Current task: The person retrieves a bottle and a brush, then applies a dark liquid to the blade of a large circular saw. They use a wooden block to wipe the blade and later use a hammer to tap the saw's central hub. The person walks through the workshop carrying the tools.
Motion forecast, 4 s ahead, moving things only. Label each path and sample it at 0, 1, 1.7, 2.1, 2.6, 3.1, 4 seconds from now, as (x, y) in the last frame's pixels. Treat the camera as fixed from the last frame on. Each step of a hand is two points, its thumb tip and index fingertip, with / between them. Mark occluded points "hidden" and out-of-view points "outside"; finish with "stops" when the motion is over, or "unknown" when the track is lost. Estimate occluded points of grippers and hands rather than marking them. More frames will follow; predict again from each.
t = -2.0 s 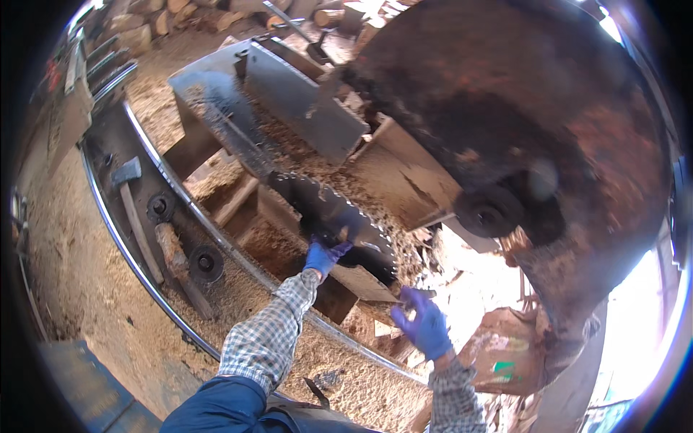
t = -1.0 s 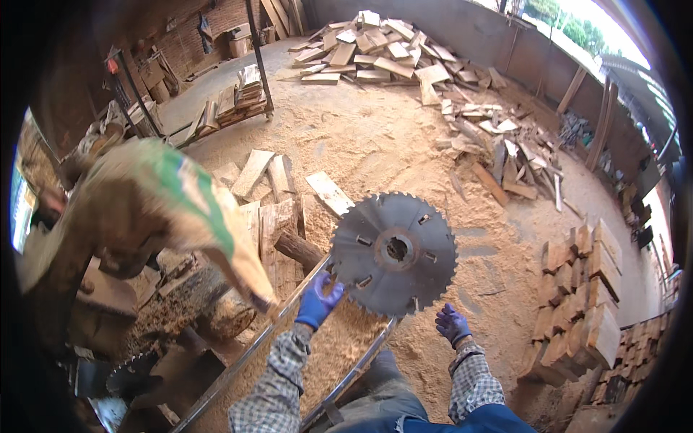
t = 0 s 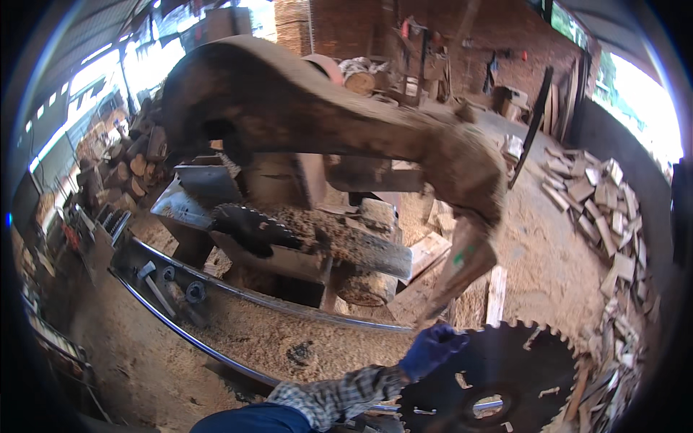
large circular saw blade: (489, 392) (278, 230) (270, 190) (258, 172) (266, 173) stops
left hand: (466, 337)/(457, 344) (218, 224)/(215, 226) (210, 183)/(209, 184) (202, 162)/(202, 163) (204, 163)/(207, 165) (204, 165)/(207, 166) (197, 186)/(199, 180)
right hand: (481, 425)/(479, 421) (348, 275)/(347, 272) (340, 221)/(343, 217) (323, 180)/(327, 185) (331, 177)/(332, 174) (329, 162)/(339, 161) (344, 232)/(354, 225)

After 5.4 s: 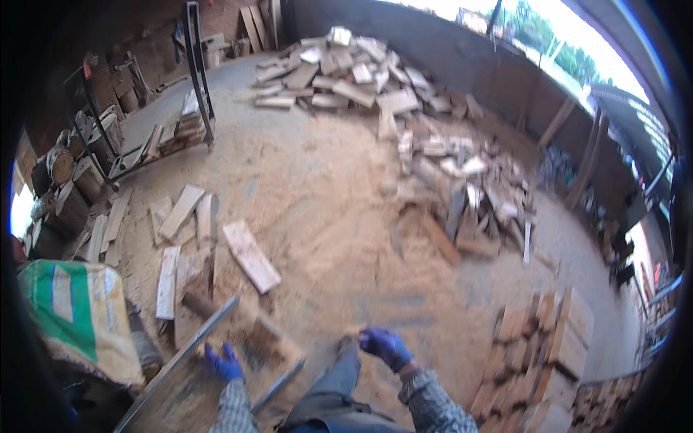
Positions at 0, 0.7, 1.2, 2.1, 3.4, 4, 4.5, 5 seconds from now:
left hand: (225, 346)/(206, 343) (278, 246)/(269, 249) (263, 198)/(261, 209) (230, 111)/(230, 115) (167, 76)/(167, 79) (147, 70)/(146, 71) (129, 61)/(128, 61) (122, 66)/(122, 66)
right hand: (374, 331)/(364, 332) (390, 248)/(393, 253) (299, 106)/(299, 111) (246, 66)/(246, 69) (199, 74)/(201, 76) (158, 68)/(158, 68) (143, 66)/(142, 66) (134, 56)/(133, 55)

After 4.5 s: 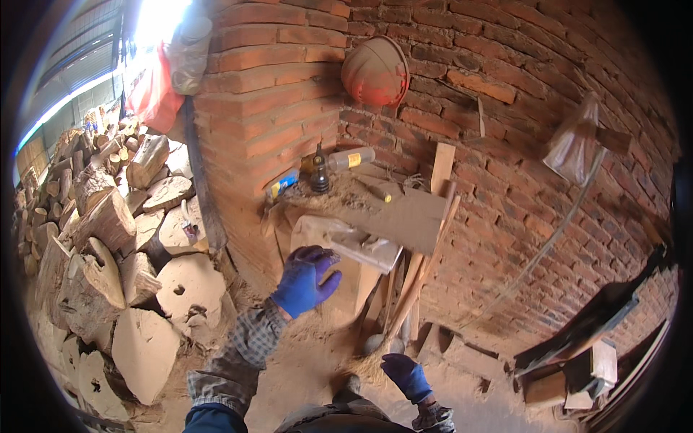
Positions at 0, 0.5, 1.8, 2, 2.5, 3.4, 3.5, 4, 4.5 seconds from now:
black oil can with yellow spout: (318, 174) (318, 174) (318, 174) (318, 174) (318, 174) (281, 192) (252, 272) hidden hidden
screwdriver with yellowish handle: (375, 189) (375, 189) (417, 173) (403, 187) hidden hidden hidden hidden hidden
small metal wire rings: hidden (368, 207) (353, 201) (337, 182) (297, 224) (199, 342) (194, 393) hidden hidden
left hand: (338, 275)/(336, 260) (343, 204)/(344, 198) (356, 205)/(360, 199) (343, 187)/(346, 182) (290, 194)/(292, 193) (191, 352)/(194, 339) (182, 401)/(180, 386) unknown
right hand: (383, 369)/(385, 359) (428, 231)/(429, 222) (431, 188)/(422, 194) (414, 208)/(409, 207) (351, 194)/(361, 167) (277, 162)/(267, 158) (233, 246)/(219, 243) unknown

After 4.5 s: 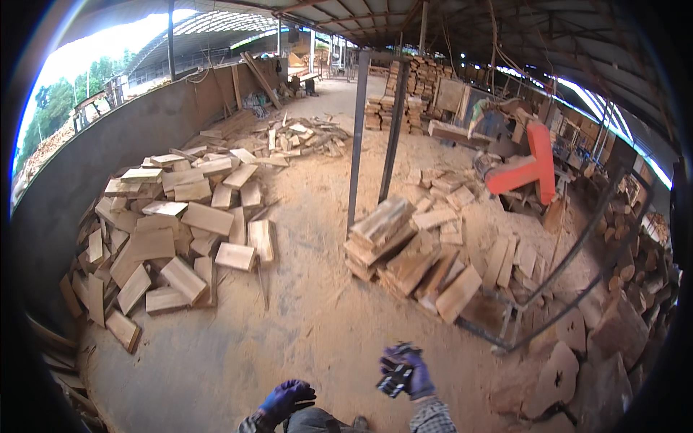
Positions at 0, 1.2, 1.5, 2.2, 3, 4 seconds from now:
black oil can with yellow spout: (396, 376) (321, 145) (352, 144) (385, 118) (418, 114) (454, 117)
left hand: (302, 386)/(309, 387) (308, 147)/(310, 146) (323, 134)/(325, 136) (376, 109)/(378, 108) (400, 110)/(401, 110) (444, 113)/(445, 114)
right hand: (410, 354)/(397, 348) (325, 137)/(326, 137) (358, 137)/(358, 140) (389, 115)/(389, 117) (421, 113)/(421, 115) (458, 118)/(459, 120)

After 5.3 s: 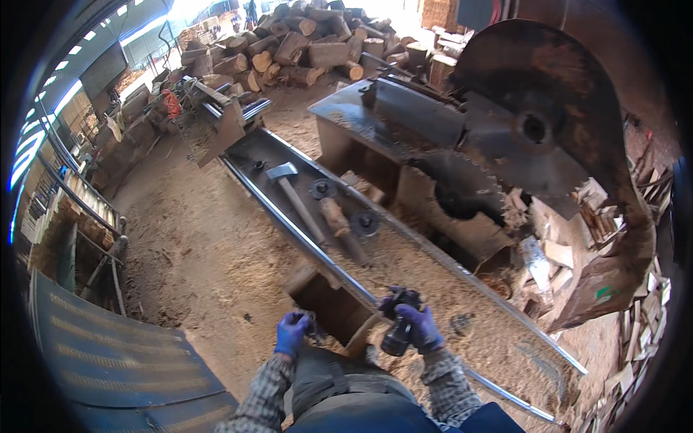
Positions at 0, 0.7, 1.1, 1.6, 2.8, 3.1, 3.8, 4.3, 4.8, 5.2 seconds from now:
black oil can with yellow spout: (400, 327) (377, 320) (409, 312) (420, 323) (363, 247) (359, 246) (359, 245) (358, 248) (462, 291) (488, 328)
round metal blade flange: (366, 223) (366, 223) (366, 223) (366, 223) (366, 218) (366, 218) (369, 217) (370, 216) (361, 221) (367, 239)
small metal wire rings: (310, 323) (314, 214) (307, 211) hidden hidden hidden hidden hidden hidden hidden
left hand: (307, 317)/(308, 316) (318, 214)/(317, 214) (309, 213)/(307, 210) (351, 235)/(361, 205) (373, 220)/(370, 218) (372, 221)/(370, 218) (376, 221)/(374, 219) (378, 217)/(375, 218) (363, 230)/(365, 218) (365, 258)/(372, 220)
right hand: (400, 308)/(395, 291) (384, 315)/(388, 307) (404, 309)/(409, 300) (412, 318)/(415, 308) (352, 253)/(369, 235) (350, 253)/(365, 235) (348, 251)/(367, 232) (349, 251)/(366, 237) (444, 289)/(469, 279) (485, 329)/(502, 329)

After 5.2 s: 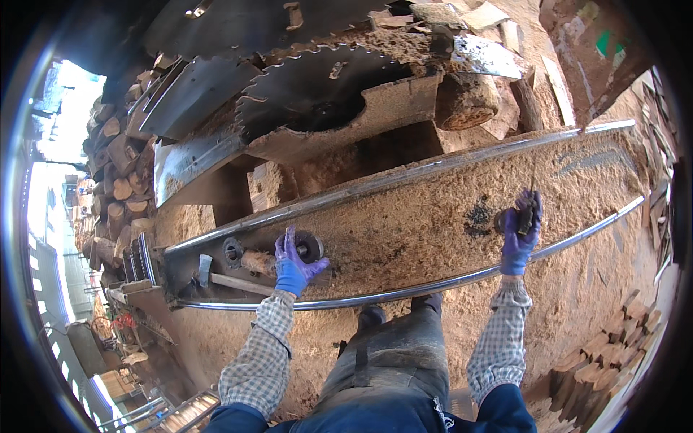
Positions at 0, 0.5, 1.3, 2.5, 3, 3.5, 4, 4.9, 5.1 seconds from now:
round metal blade flange: (306, 250) (306, 251) (314, 239) (251, 86) outside outside outside outside outside
left hand: (326, 262)/(290, 228) (329, 265)/(287, 239) (327, 249)/(293, 232) (206, 112)/(252, 65) outside outside outside outside outside
right hand: (513, 211)/(533, 195) (510, 235)/(539, 223) (327, 228)/(326, 235) (295, 105)/(311, 75) outside outside outside outside outside

